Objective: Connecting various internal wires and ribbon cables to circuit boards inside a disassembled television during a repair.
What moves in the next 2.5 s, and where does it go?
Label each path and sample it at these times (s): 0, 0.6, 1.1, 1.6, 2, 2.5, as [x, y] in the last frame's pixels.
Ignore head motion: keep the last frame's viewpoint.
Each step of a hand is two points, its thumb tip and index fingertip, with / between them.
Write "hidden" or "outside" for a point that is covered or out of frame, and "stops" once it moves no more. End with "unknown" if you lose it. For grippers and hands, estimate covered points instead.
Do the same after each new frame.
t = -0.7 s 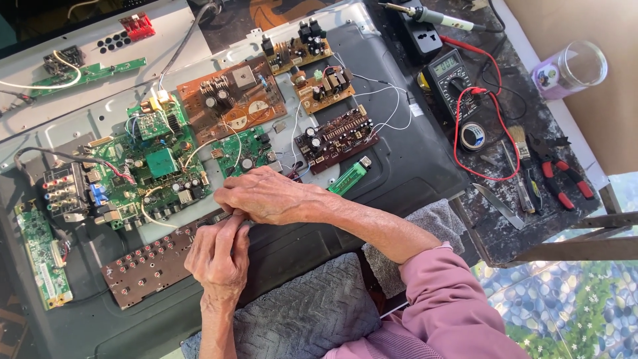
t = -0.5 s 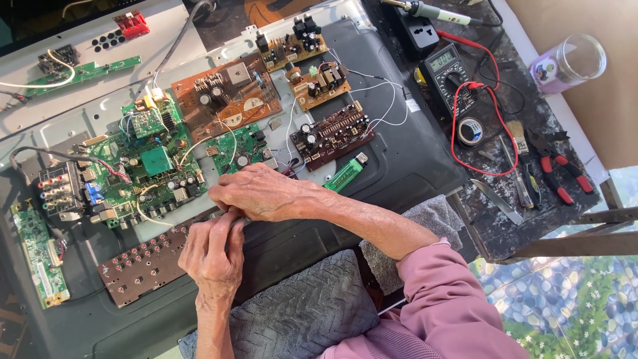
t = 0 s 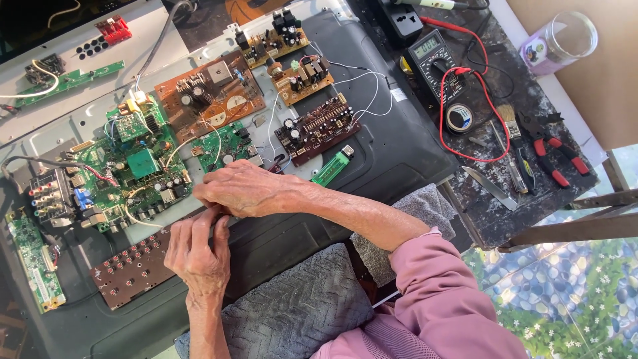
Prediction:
small flat grey strip: [228, 220] [208, 169] hidden hidden hidden hidden
left hand: [222, 221]/[215, 210] [204, 148]/[195, 155] [237, 185]/[234, 172] [248, 201]/[238, 175] stops

